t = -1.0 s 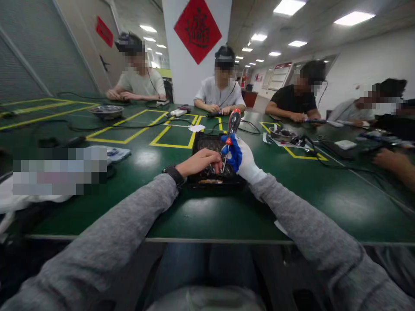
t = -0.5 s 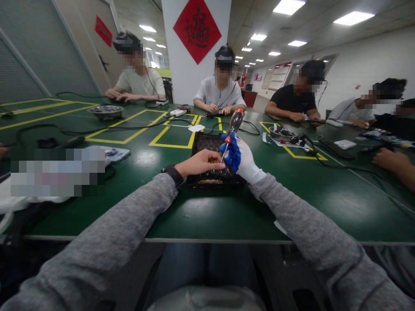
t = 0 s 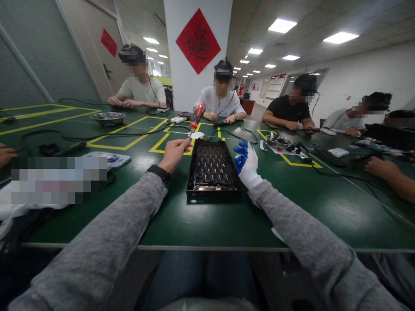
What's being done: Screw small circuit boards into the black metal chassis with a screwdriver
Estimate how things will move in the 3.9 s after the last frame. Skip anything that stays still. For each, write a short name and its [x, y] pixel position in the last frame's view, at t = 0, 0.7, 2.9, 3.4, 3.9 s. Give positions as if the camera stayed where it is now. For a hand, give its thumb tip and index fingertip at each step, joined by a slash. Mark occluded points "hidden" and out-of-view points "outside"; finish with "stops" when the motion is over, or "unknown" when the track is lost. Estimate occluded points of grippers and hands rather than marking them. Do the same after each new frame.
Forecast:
red and black screwdriver: [195, 124] [183, 156] [188, 157] stops
black metal chassis: [213, 169] [213, 169] [306, 173] stops
left hand: [190, 140]/[193, 147] [187, 160]/[181, 165] [189, 162]/[184, 169] stops
right hand: [249, 142]/[242, 144] [238, 127]/[239, 134] [313, 191]/[312, 190] [312, 192]/[314, 194] [314, 192]/[315, 193]

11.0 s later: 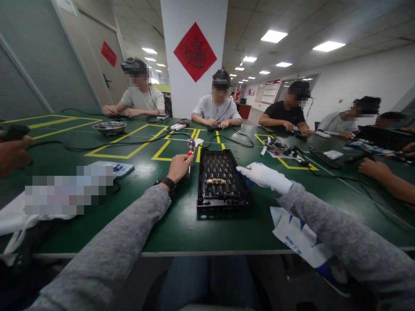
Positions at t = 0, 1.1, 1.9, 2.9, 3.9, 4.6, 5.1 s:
red and black screwdriver: [191, 152] [241, 162] [240, 170] stops
small circuit board: [216, 181] [216, 181] [213, 180] [215, 175] [217, 177] [212, 186] [211, 199]
left hand: [194, 156]/[191, 167] [202, 167]/[203, 156] [200, 165]/[203, 156] [208, 165]/[211, 162] [215, 180]/[215, 172] [203, 167]/[207, 156] [200, 168]/[206, 158]
right hand: [236, 170]/[245, 178] [241, 164]/[243, 162] [218, 178]/[216, 164] [220, 173]/[217, 170] [221, 177]/[219, 174] [218, 186]/[215, 183] [216, 200]/[216, 196]

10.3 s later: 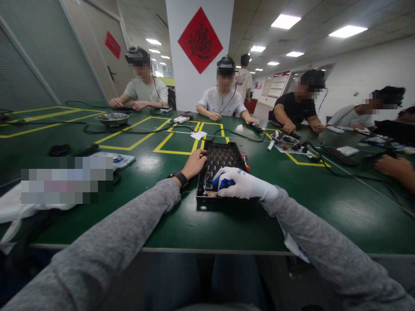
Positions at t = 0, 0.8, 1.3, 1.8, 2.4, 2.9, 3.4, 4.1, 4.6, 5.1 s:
left hand: [205, 157]/[208, 153] [205, 157]/[208, 153] [205, 157]/[208, 153] [205, 157]/[207, 153] [218, 165]/[217, 177] [223, 175]/[215, 188] [218, 160]/[215, 187] [208, 153]/[218, 158] [205, 159]/[209, 151] [207, 155]/[211, 153]

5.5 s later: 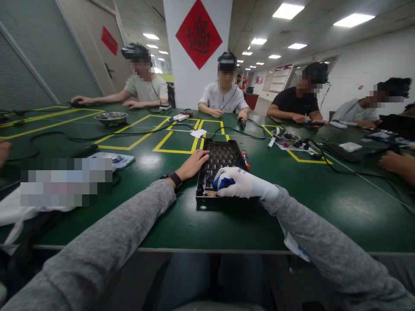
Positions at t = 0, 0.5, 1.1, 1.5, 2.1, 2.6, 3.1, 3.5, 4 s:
left hand: [207, 156]/[210, 153] [200, 158]/[201, 157] [206, 156]/[207, 146] stops

